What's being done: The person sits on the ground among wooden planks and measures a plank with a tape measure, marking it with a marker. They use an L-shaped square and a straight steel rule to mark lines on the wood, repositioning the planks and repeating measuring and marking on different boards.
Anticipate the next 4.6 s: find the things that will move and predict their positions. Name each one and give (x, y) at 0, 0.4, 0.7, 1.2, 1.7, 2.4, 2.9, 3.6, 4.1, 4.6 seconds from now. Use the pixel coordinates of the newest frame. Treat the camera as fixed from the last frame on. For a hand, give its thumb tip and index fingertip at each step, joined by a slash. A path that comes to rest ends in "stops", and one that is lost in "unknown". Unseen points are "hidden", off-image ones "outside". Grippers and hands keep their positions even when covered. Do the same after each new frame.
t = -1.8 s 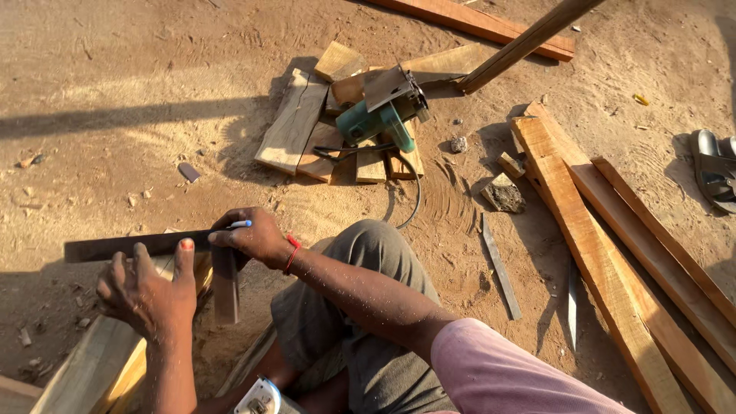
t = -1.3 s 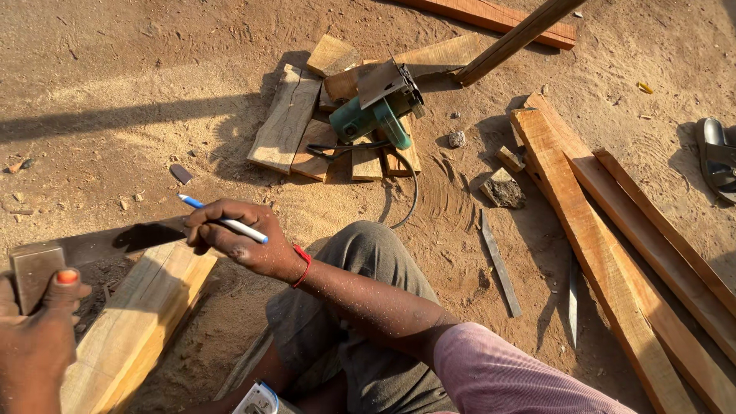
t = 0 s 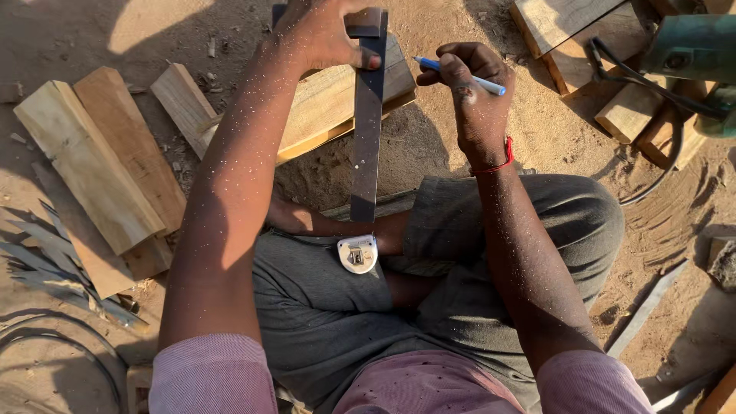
L-shaped metal try square: (368, 92) (382, 97) (383, 99) (385, 101) (403, 69) (434, 11) (427, 68) (434, 78) stops
blue and white marker pen: (460, 76) (451, 79) (446, 77) (429, 112) (413, 97) (476, 68) (475, 75) hidden hidden hidden
yellowish wooden plank: (322, 136) (322, 136) (322, 136) (322, 136) (322, 136) (322, 136) (335, 120) (343, 115) stops
left hand: (381, 66)/outside (394, 52)/(368, 20) (389, 48)/(368, 33) (391, 46)/(363, 40) unknown
right hand: (446, 58)/(435, 61) (436, 69)/(431, 63) (429, 68)/(426, 64) (414, 96)/(411, 97) (400, 92)/(402, 84) (435, 62)/(450, 60) (434, 94)/(455, 67) unknown

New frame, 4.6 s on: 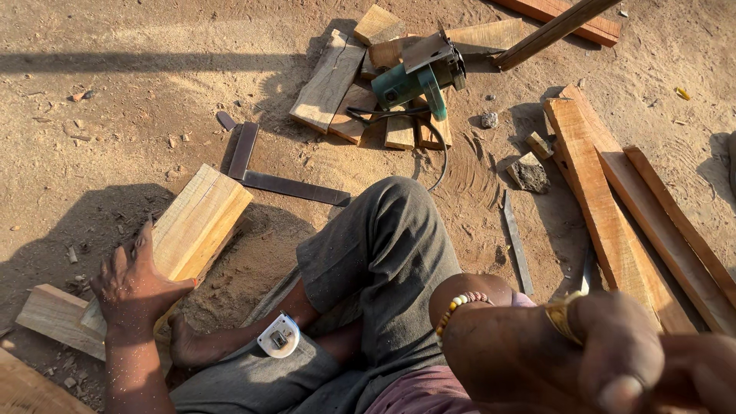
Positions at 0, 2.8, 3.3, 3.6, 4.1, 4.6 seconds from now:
blue and white marker pen: hidden (311, 157) (314, 160) (311, 161) (302, 175) (297, 175)
pale wooden plank with marked lines: (176, 236) (51, 236) stops
yellowish wooden plank: (209, 239) (85, 229) stops
short light-brown wooden plank: (64, 322) outside (179, 222) (177, 229) (183, 248) (179, 244)
left hand: (198, 284)/(147, 220) outside (202, 237)/(164, 196) (220, 251)/(164, 198) (221, 256)/(180, 207) (220, 255)/(176, 210)
right hand: outside (286, 167)/(286, 149) (286, 165)/(290, 151) (287, 170)/(290, 154) (280, 180)/(286, 164) (277, 180)/(284, 163)

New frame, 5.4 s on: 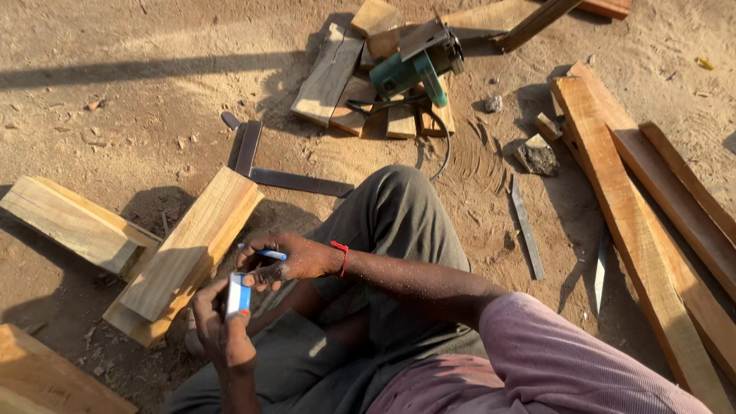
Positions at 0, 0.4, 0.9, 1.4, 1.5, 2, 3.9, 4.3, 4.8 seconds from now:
blue and white marker pen: (265, 252) (234, 212) (260, 147) (265, 142) (258, 147) (260, 154) hidden hidden hidden
white and blue tape measure: (237, 296) (186, 277) (97, 350) (103, 349) (105, 345) (118, 327) (105, 330) (187, 323) (247, 324)
left hand: (247, 308)/(229, 287) (200, 275)/(179, 264) (118, 339)/(105, 338) (121, 332)/(104, 334) (120, 330)/(105, 330) (134, 314)/(120, 316) (116, 319)/(108, 316) (200, 313)/(189, 313) (329, 321)/(298, 301)
right hand: (255, 274)/(249, 260) (215, 241)/(215, 225) (240, 168)/(241, 157) (242, 148)/(243, 155) (240, 161)/(243, 164) (247, 171)/(245, 168) unknown

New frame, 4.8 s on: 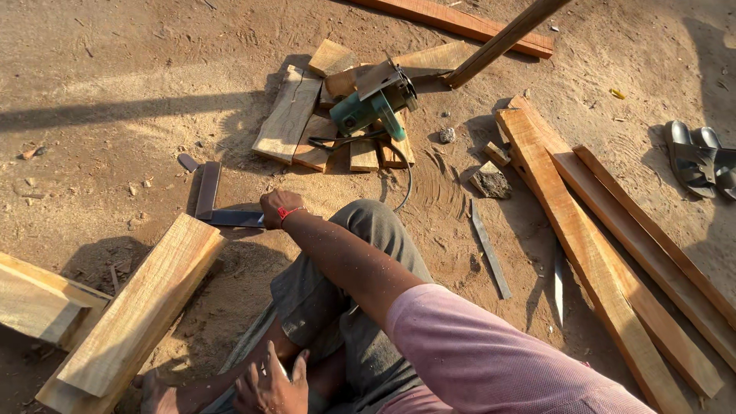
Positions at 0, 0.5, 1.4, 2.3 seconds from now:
L-shaped metal try square: (228, 217) (222, 215) (85, 204) (152, 285)
white and blue tape measure: (212, 382) (274, 376) (268, 381) (268, 381)
left hand: (302, 365)/(268, 347) (297, 353)/(260, 349) (51, 269)/outside (120, 288)/(92, 285)
right hand: (265, 221)/(270, 210) (273, 226)/(279, 211) (192, 250)/(196, 266) (199, 239)/(190, 224)

